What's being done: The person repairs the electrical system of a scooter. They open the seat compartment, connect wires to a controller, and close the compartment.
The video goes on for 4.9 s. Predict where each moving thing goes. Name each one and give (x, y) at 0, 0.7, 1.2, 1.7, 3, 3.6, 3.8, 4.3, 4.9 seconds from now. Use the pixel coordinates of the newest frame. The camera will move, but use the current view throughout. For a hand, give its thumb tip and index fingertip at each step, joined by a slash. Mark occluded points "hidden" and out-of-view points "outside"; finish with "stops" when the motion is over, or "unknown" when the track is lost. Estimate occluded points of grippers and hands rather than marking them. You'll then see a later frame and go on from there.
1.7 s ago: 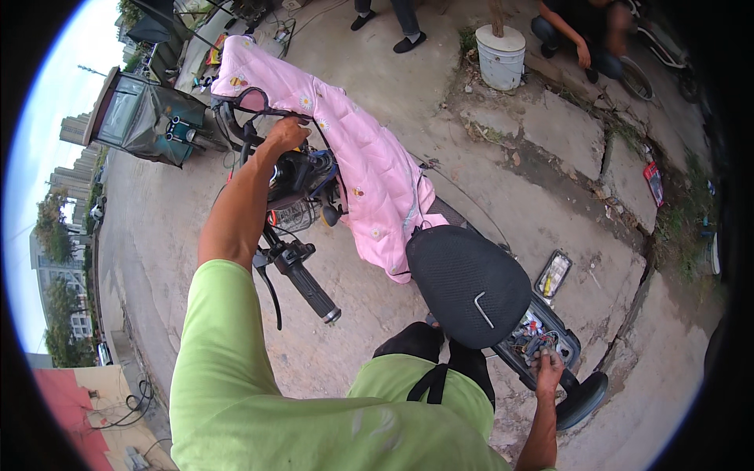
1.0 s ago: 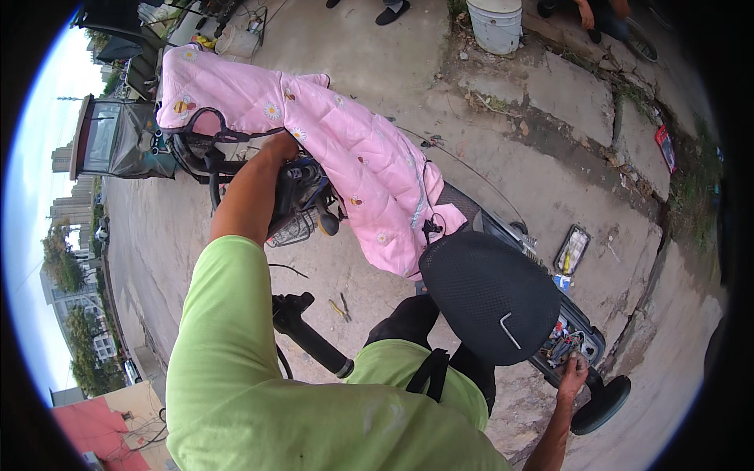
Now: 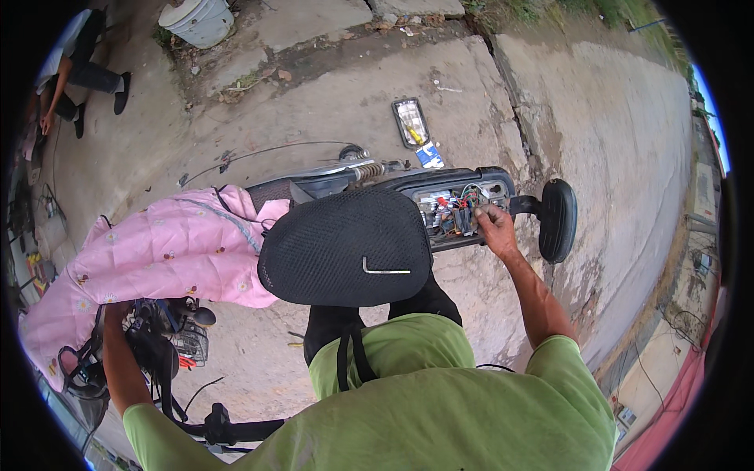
black electric scooter with pink quilted cover: (300, 250) (298, 258) (299, 259) (299, 265) (303, 249) (279, 292) (293, 268) (294, 253) (297, 251)
left hand: (119, 307)/(112, 294) (113, 314)/(106, 303) (104, 324)/(95, 313) (100, 328)/(91, 317) (119, 341)/(116, 333) unknown
right hand: (477, 210)/(474, 217) (476, 210)/(472, 213) (480, 219)/(476, 221) (483, 221)/(478, 221) (468, 205)/(464, 198) (476, 192)/(469, 191) (485, 192)/(480, 186) (473, 204)/(467, 197) (479, 205)/(465, 196)

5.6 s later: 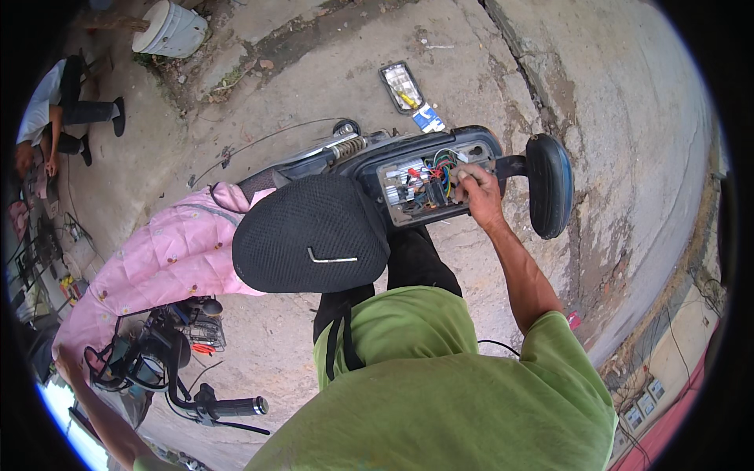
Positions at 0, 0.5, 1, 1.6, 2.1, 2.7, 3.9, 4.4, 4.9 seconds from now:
black electric scooter with pink quilted cover: (273, 241) (280, 248) (277, 227) (276, 224) (277, 223) (277, 220) (277, 223) (279, 224) (281, 259)
right hand: (460, 173)/(451, 174) (463, 182)/(456, 185) (466, 186)/(458, 186) (468, 193)/(462, 195) (460, 187)/(455, 183) (468, 183)/(458, 179) (473, 194)/(466, 187) stops

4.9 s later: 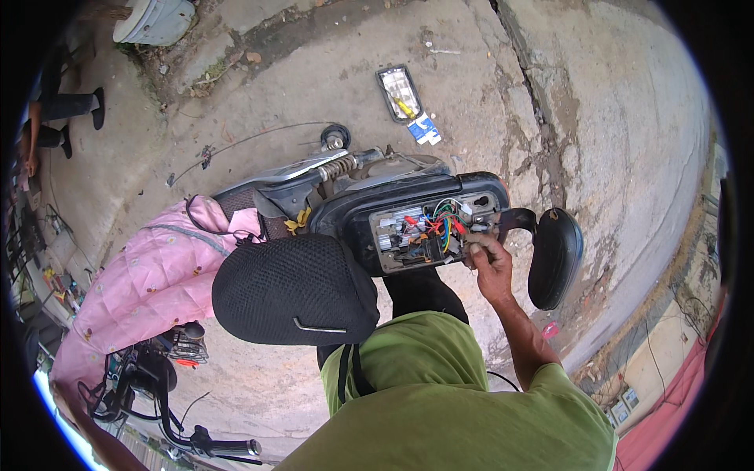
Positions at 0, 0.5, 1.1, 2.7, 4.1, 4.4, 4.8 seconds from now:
black electric scooter with pink quilted cover: (262, 278) (259, 272) (259, 321) (270, 345) stops
bundle of multicolored wires with connectors: (439, 230) (443, 230) (422, 220) stops
left hand: (51, 380)/(51, 378) (46, 346)/(40, 359) (169, 338)/(161, 322) (207, 311)/(202, 297) (455, 245)/(430, 229) (452, 231)/(435, 216) (451, 237)/(440, 222)
right hand: (474, 246)/(467, 238) (484, 250)/(487, 234) (439, 227)/(446, 202) (450, 233)/(458, 224) (521, 217)/(512, 203) (488, 204)/(482, 199) (467, 211)/(457, 206)

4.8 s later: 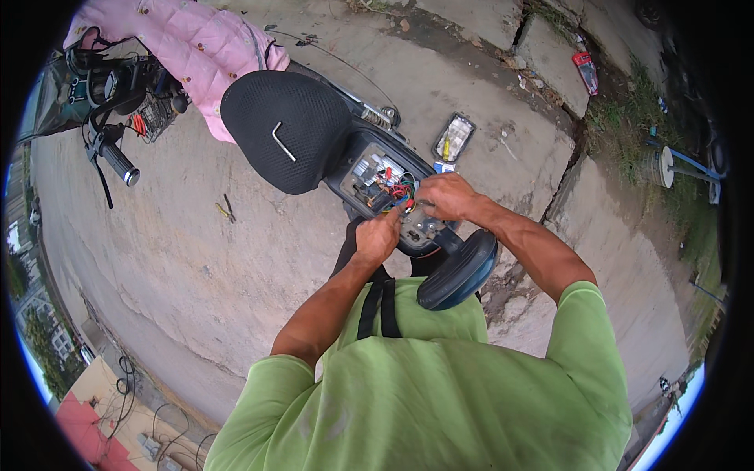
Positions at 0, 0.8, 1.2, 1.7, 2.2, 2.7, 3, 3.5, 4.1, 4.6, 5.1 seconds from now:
left hand: (399, 221)/(402, 205) (403, 230)/(396, 212) (385, 213)/(383, 196) (391, 217)/(389, 202) (391, 218)/(392, 202) (385, 213)/(390, 203) (386, 216)/(391, 206) (390, 209)/(379, 194) (386, 200)/(376, 182) (389, 202)/(384, 181) (390, 182)/(389, 172)
right hand: (428, 209)/(425, 201) (418, 202)/(421, 200) (417, 203)/(419, 198) (412, 203)/(412, 194) (409, 214)/(411, 202) (406, 219)/(407, 204) (407, 210)/(405, 199) (404, 210)/(401, 193) (406, 213)/(402, 198) stops

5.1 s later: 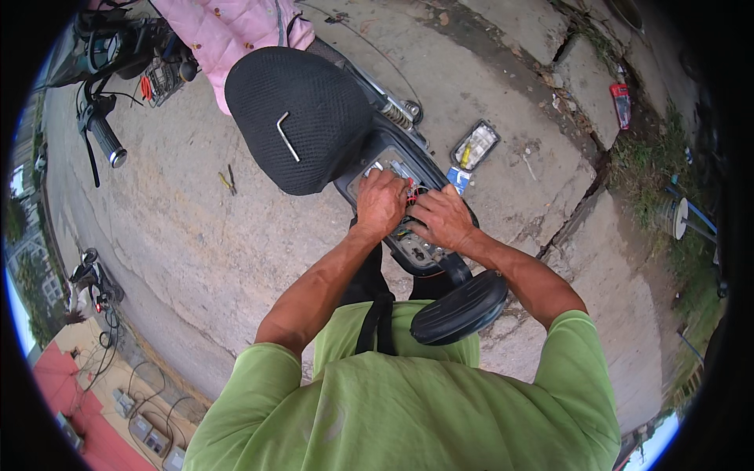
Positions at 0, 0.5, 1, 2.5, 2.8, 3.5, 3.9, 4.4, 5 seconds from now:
left hand: (404, 192)/(404, 180) (400, 198)/(407, 185) (407, 183)/(402, 177) (392, 217)/(385, 198) (398, 213)/(388, 187) (401, 221)/(386, 190) (406, 218)/(391, 188) (400, 211)/(383, 194) (394, 209)/(372, 200)
right hand: (415, 227)/(415, 214) (415, 227)/(415, 214) (414, 228)/(414, 213) (421, 218)/(419, 211) (420, 217)/(415, 206) (427, 197)/(429, 150) (425, 193)/(428, 151) (424, 194)/(428, 152) (411, 215)/(405, 186)

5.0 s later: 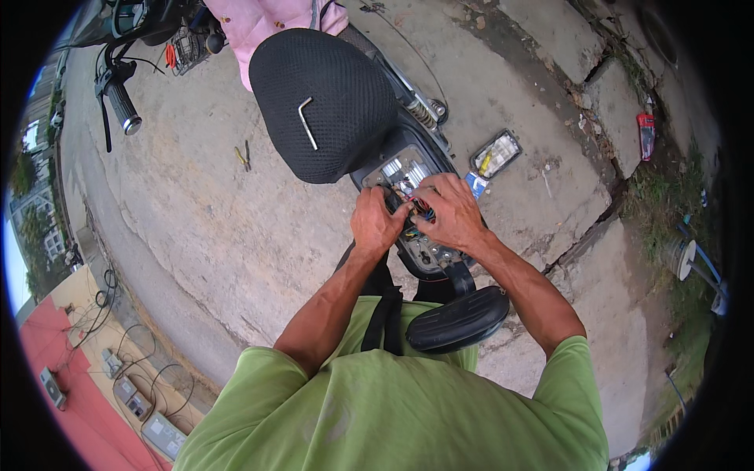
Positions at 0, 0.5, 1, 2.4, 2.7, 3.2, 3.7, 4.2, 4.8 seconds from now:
bundle of multicolored wires with connectors: (416, 212) (404, 211) (402, 207) (439, 205) (435, 209) (425, 205) (430, 199) (429, 209) (429, 207)
left hand: (407, 209)/(386, 196) (392, 198)/(385, 190) (385, 192)/(378, 188) (444, 190)/(434, 160) (433, 187)/(426, 162) (421, 243)/(422, 228) (433, 219)/(427, 212) (430, 227)/(427, 200) (426, 225)/(419, 192)
right hand: (424, 218)/(421, 188) (410, 221)/(409, 196) (411, 218)/(408, 195) (452, 229)/(479, 198) (450, 230)/(476, 195) (448, 221)/(472, 185) (445, 217)/(473, 184) (445, 209)/(477, 182) (449, 207)/(474, 186)

